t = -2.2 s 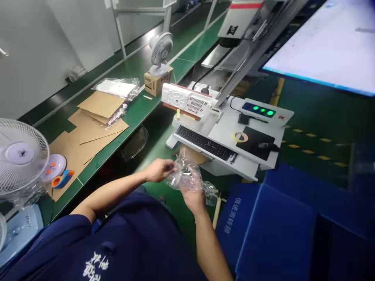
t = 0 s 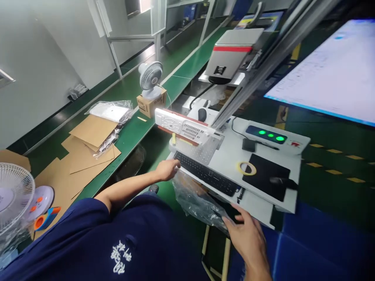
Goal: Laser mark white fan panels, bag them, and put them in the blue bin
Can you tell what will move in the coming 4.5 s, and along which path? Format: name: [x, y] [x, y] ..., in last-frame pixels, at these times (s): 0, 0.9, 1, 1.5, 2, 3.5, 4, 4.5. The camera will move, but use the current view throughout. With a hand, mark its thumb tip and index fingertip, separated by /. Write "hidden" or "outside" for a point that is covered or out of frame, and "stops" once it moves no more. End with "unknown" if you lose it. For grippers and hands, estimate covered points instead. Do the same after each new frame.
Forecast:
clear plastic bag: [199, 201] [214, 226] [211, 218] [224, 224] [198, 231] [195, 174] [190, 170] [185, 166]
left hand: [176, 171]/[180, 170] [194, 194]/[194, 192] [182, 188]/[187, 187] [189, 200]/[185, 197] [175, 206]/[167, 206] [167, 125]/[162, 121] [166, 124]/[162, 121] [162, 125]/[158, 122]
right hand: [226, 216]/[229, 207] [237, 255]/[236, 252] [244, 251]/[244, 251] [247, 255]/[247, 253] [229, 257]/[227, 251] [207, 144]/[215, 151] unknown

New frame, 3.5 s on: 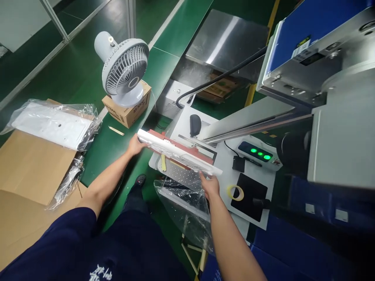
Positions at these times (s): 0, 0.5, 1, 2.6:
clear plastic bag: [186, 211] [181, 208] [176, 205] outside
white fan panel: [179, 153] [179, 153] [173, 166] outside
left hand: [149, 145]/[142, 137] [149, 145]/[142, 137] [143, 151]/[136, 143] outside

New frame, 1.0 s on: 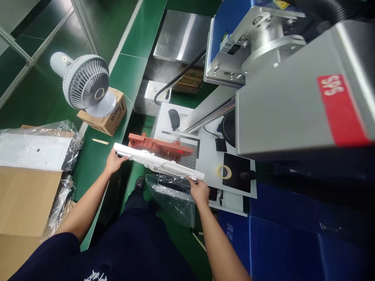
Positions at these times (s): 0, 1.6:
clear plastic bag: [173, 199] [239, 272]
left hand: [129, 156]/[121, 149] outside
right hand: [187, 175]/[189, 179] outside/[264, 276]

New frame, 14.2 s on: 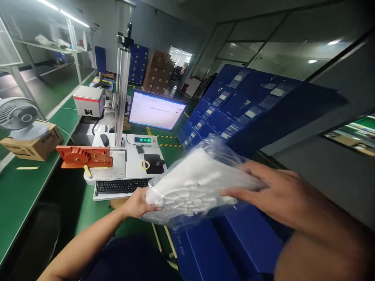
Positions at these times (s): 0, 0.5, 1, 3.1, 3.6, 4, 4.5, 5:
white fan panel: [199, 187] [143, 157] hidden [159, 188] [134, 182] [158, 194] [134, 193] [103, 174]
clear plastic bag: [200, 182] [141, 151] hidden hidden hidden hidden [173, 207] [135, 201]
left hand: [164, 210]/[159, 198] [141, 190]/[137, 180] [118, 168]/[111, 167] [121, 196]/[118, 193] [99, 208]/[91, 199] [111, 233]/[104, 226] [84, 224]/[71, 218] [63, 175]/[58, 172]

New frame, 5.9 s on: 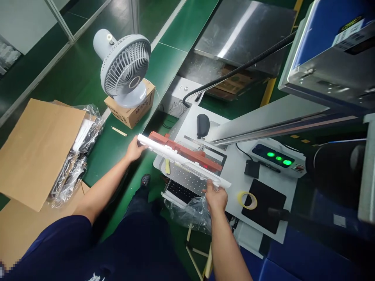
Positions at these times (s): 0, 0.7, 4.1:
white fan panel: [183, 161] [184, 156] [242, 257]
clear plastic bag: [190, 212] [198, 212] outside
left hand: [147, 147]/[143, 139] [147, 142]/[143, 136] [202, 274]/[209, 268]
right hand: [207, 177]/[208, 184] [209, 172]/[210, 178] outside

